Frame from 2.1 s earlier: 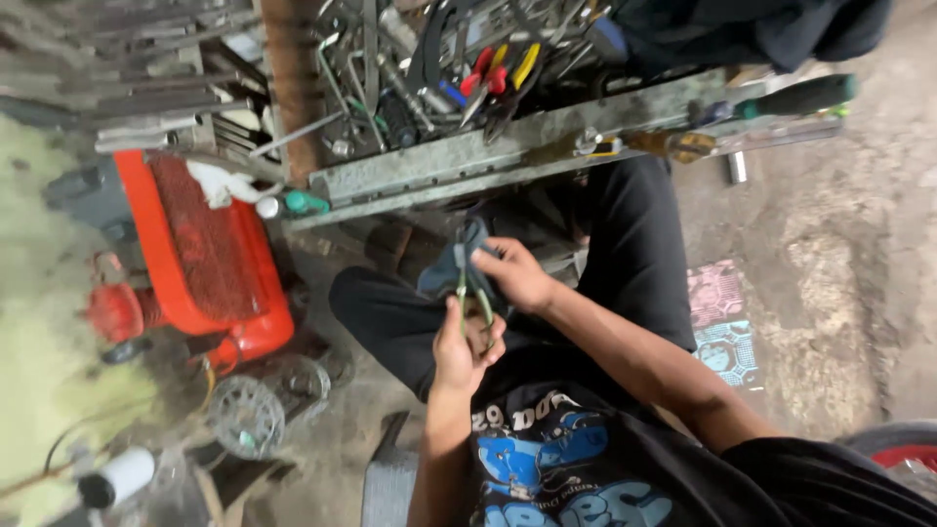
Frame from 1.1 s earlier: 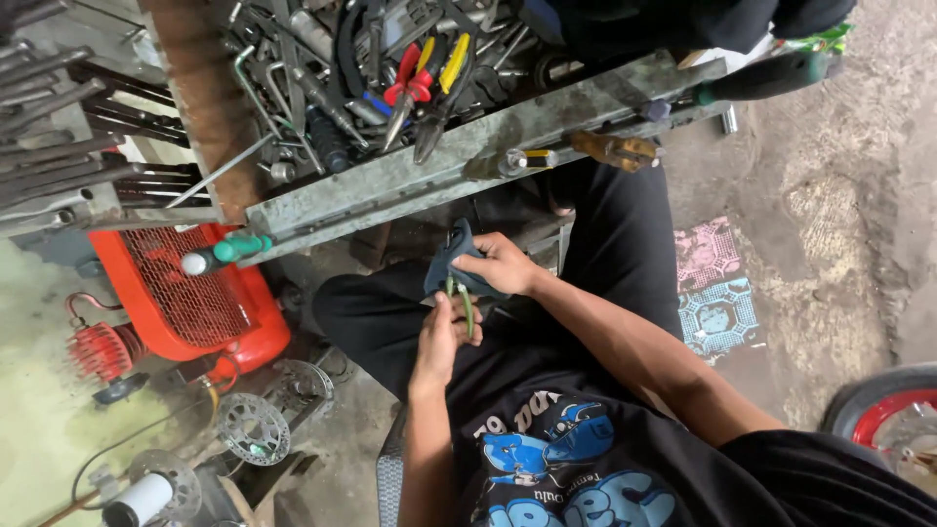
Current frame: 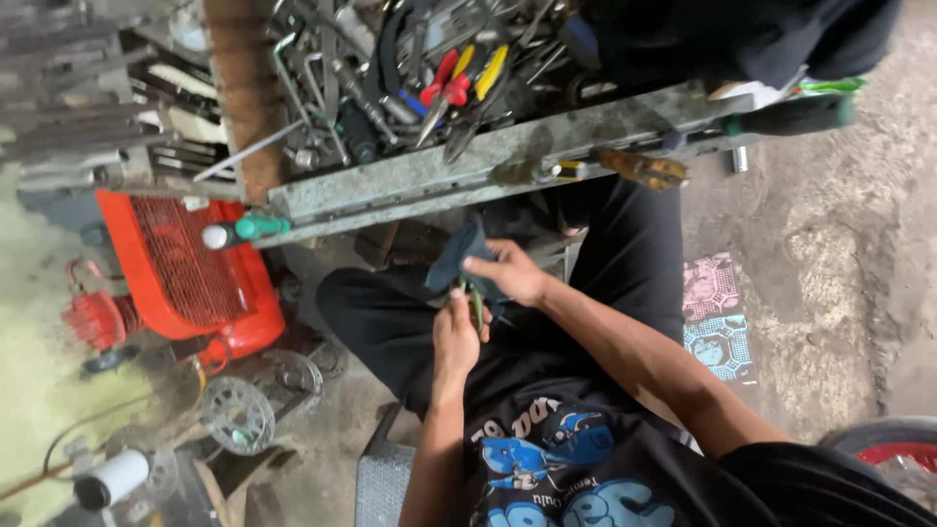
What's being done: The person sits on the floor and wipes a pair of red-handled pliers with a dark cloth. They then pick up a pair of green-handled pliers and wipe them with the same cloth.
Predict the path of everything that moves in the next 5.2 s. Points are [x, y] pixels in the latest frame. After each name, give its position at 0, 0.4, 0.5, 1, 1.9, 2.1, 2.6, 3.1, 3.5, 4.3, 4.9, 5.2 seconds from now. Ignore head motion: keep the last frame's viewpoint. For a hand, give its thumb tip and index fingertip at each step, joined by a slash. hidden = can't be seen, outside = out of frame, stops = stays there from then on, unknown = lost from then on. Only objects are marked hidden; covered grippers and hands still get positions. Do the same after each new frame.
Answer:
green-handled pliers: [470, 296] [465, 295] [458, 286] [462, 286] [471, 293] [463, 298] [478, 308] [478, 315] [455, 324] [439, 305] [432, 302] [431, 293]
dark blue cloth: [460, 258] [464, 262] [462, 251] [468, 255] [474, 240] [480, 253] [485, 244] [499, 260] [493, 264] [437, 289] [453, 278] [485, 229]
left hand: [454, 292]/[483, 309] [452, 300]/[478, 323] [456, 301]/[468, 307] [475, 296]/[450, 284] [457, 304]/[480, 328] [450, 310]/[477, 325] [460, 307]/[493, 317] [458, 318]/[498, 343] [436, 327]/[473, 335] [443, 310]/[427, 291] [434, 313]/[410, 291] [432, 317]/[407, 294]
right hand: [469, 259]/[462, 264] [469, 245]/[462, 255] [464, 255]/[457, 259] [468, 263]/[462, 261] [488, 239]/[485, 242] [484, 237]/[477, 245] [502, 237]/[493, 245] [514, 252]/[489, 254] [493, 272]/[492, 272] [441, 308]/[425, 291] [459, 293]/[450, 281] [482, 241]/[479, 231]

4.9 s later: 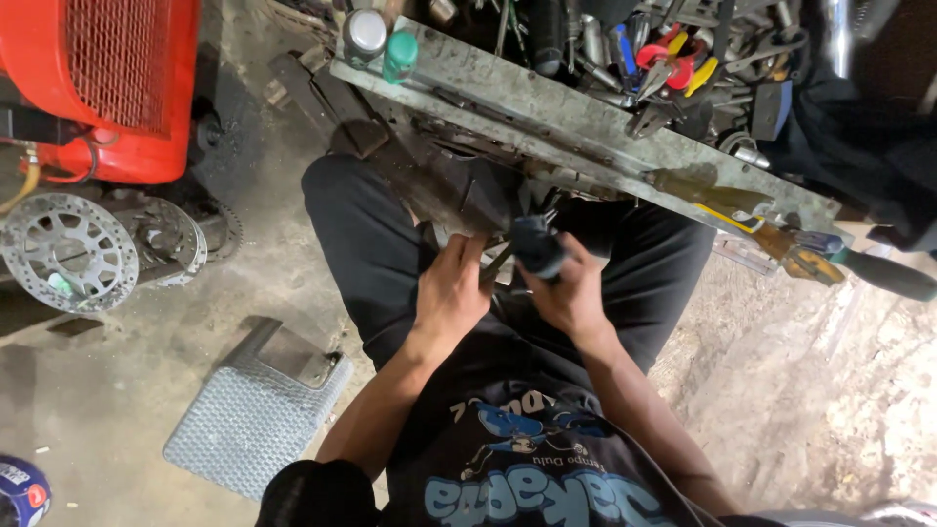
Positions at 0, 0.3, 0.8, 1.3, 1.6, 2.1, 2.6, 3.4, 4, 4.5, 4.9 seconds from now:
green-handled pliers: [496, 258] [502, 248] [514, 249] [518, 238] [517, 233] [512, 233] [500, 220] [512, 235] [506, 244] [497, 276] [501, 272]
dark blue cloth: [536, 246] [583, 213] [562, 245] [548, 253] [552, 242] [544, 245] [522, 241] [531, 248] [540, 237] [529, 232] [540, 228]
left hand: [486, 268]/[483, 235] [483, 272]/[477, 236] [516, 273]/[498, 229] [519, 272]/[500, 225] [520, 268]/[498, 224] [513, 261]/[496, 218] [480, 249]/[487, 209] [499, 264]/[494, 220] [482, 250]/[503, 271] [493, 263]/[501, 274] [501, 283]/[498, 285]
right hand: [530, 263]/[534, 247] [571, 223]/[576, 212] [592, 212]/[562, 206] [576, 218]/[544, 215] [586, 214]/[552, 208] [577, 216]/[539, 210] [544, 223]/[506, 224] [549, 229]/[527, 255] [554, 235]/[516, 228] [521, 251]/[534, 212] [524, 247]/[534, 219]

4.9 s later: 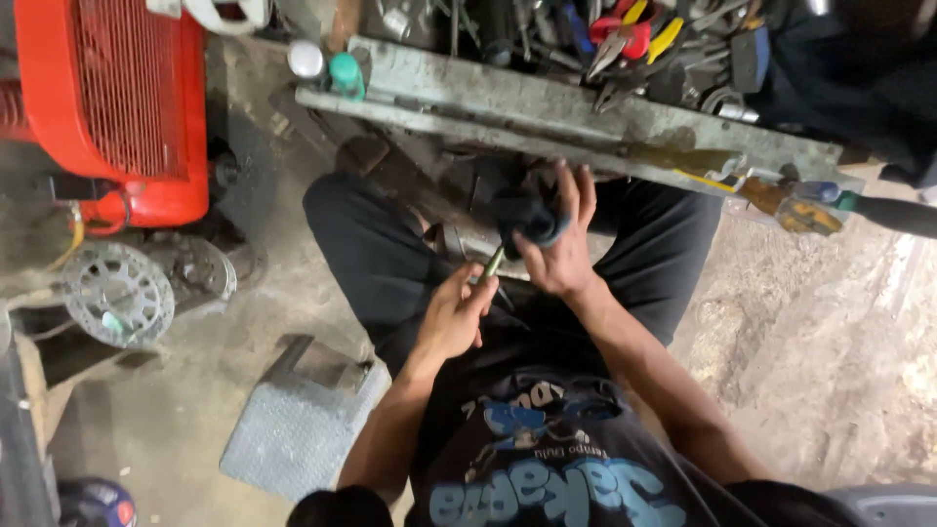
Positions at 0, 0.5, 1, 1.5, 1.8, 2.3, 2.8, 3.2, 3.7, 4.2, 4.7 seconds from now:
green-handled pliers: [493, 265] [495, 256] [495, 271] [486, 273] [491, 249] [516, 234] [494, 227] [498, 246] [476, 269] [479, 281] [486, 278]
dark blue cloth: [527, 217] [535, 200] [523, 229] [526, 241] [560, 223] [541, 221] [526, 208] [515, 210] [533, 207] [507, 222] [514, 229]
left hand: [492, 275]/[493, 277] [505, 282]/[483, 256] [511, 288]/[488, 258] [508, 289]/[477, 259] [503, 278]/[472, 257] [518, 269]/[490, 234] [494, 264]/[471, 227] [504, 270]/[490, 269] [460, 279]/[479, 296] [463, 276]/[487, 301] [462, 273]/[489, 300]
right hand: [514, 237]/[519, 208] [529, 226]/[539, 168] [510, 253]/[516, 215] [516, 265]/[520, 220] [568, 229]/[570, 197] [581, 182]/[536, 177] [569, 189]/[523, 175] [563, 188]/[505, 189] [574, 171]/[525, 167] [503, 221]/[487, 234] [520, 237]/[505, 233]

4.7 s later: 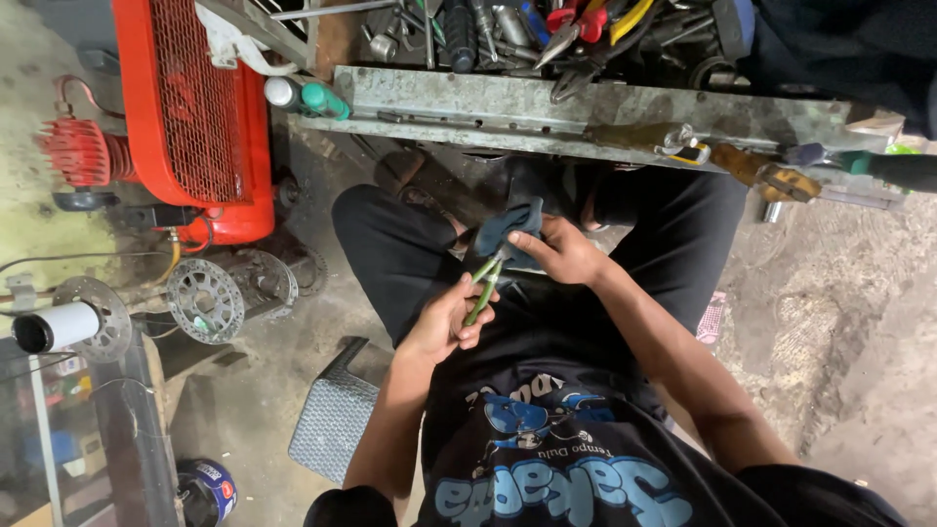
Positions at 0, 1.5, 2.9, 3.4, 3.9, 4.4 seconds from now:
green-handled pliers: [488, 278] [484, 274] [455, 215] [454, 232] [479, 248] [479, 236]
dark blue cloth: [511, 230] [509, 223] [522, 198] [511, 204] [499, 241] [508, 240]
left hand: [463, 274]/[493, 299] [474, 258]/[491, 279] [461, 237]/[437, 208] [468, 240]/[458, 231] [463, 248]/[487, 256] [489, 246]/[474, 248]
right hand: [515, 237]/[504, 234] [502, 256]/[489, 223] [535, 196]/[512, 193] [498, 245]/[489, 212] [521, 206]/[493, 236] [510, 219]/[491, 218]

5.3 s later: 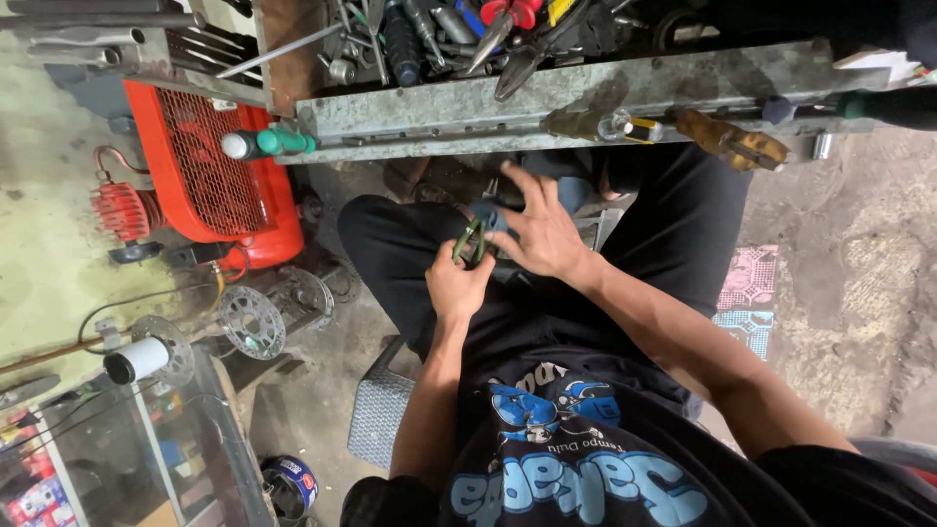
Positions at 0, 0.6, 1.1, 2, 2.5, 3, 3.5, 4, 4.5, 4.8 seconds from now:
green-handled pliers: [473, 237] [481, 231] [483, 235] [497, 233] [478, 240] [475, 242] [481, 238] [486, 235] [486, 236] [474, 220]
dark blue cloth: [505, 217] [537, 180] [516, 214] [519, 201] [519, 194] [508, 207] [504, 210] [511, 205] [517, 222] [540, 213]
left hand: [490, 251]/[467, 244] [494, 257]/[470, 259] [498, 253]/[479, 257] [508, 255]/[488, 260] [482, 246]/[483, 254] [484, 247]/[484, 272] [492, 246]/[491, 266] [497, 248]/[493, 272] [493, 240]/[494, 251] [477, 235]/[479, 249]
right hand: [491, 237]/[486, 205] [541, 173]/[536, 188] [531, 187]/[504, 193] [518, 185]/[514, 199] [521, 186]/[512, 186] [508, 225]/[504, 196] [505, 226]/[502, 210] [512, 216]/[507, 195] [511, 206]/[510, 207] [559, 158]/[540, 171]

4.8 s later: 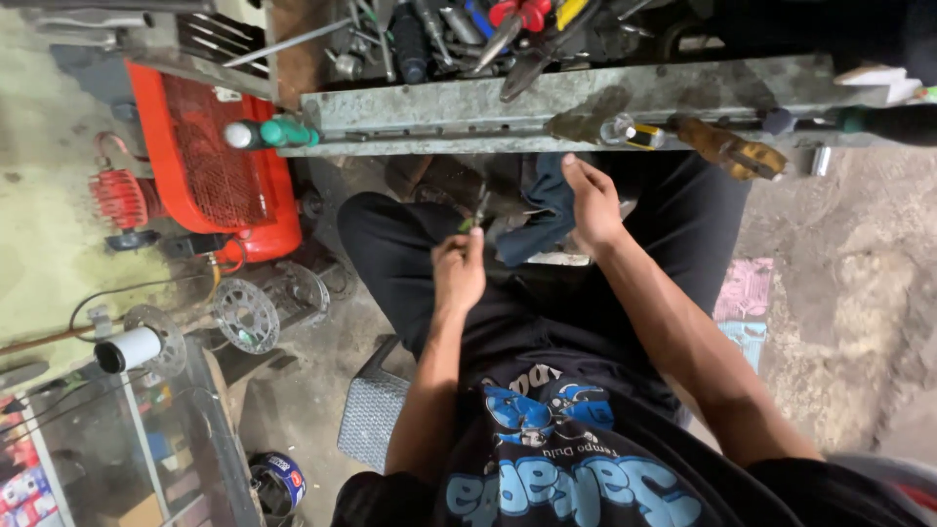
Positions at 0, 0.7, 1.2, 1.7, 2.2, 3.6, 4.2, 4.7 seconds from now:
green-handled pliers: [474, 215] [483, 217] [492, 216] [494, 224] [504, 237] [510, 224] [480, 211] [483, 211]
dark blue cloth: [542, 209] [512, 201] [515, 203] [519, 208] [519, 217] [533, 204] [541, 199] [509, 221]
left hand: [477, 231]/[478, 245] [475, 228]/[501, 241] [493, 226]/[498, 242] [494, 238]/[495, 261] [504, 248]/[506, 267] [506, 227]/[511, 244] [478, 226]/[488, 219] [479, 230]/[487, 227]
right hand: [562, 155]/[544, 167] [518, 197]/[513, 192] [520, 184]/[508, 185] [523, 191]/[513, 185] [521, 206]/[515, 208] [532, 191]/[536, 200] [569, 177]/[551, 165] [524, 209]/[514, 186]

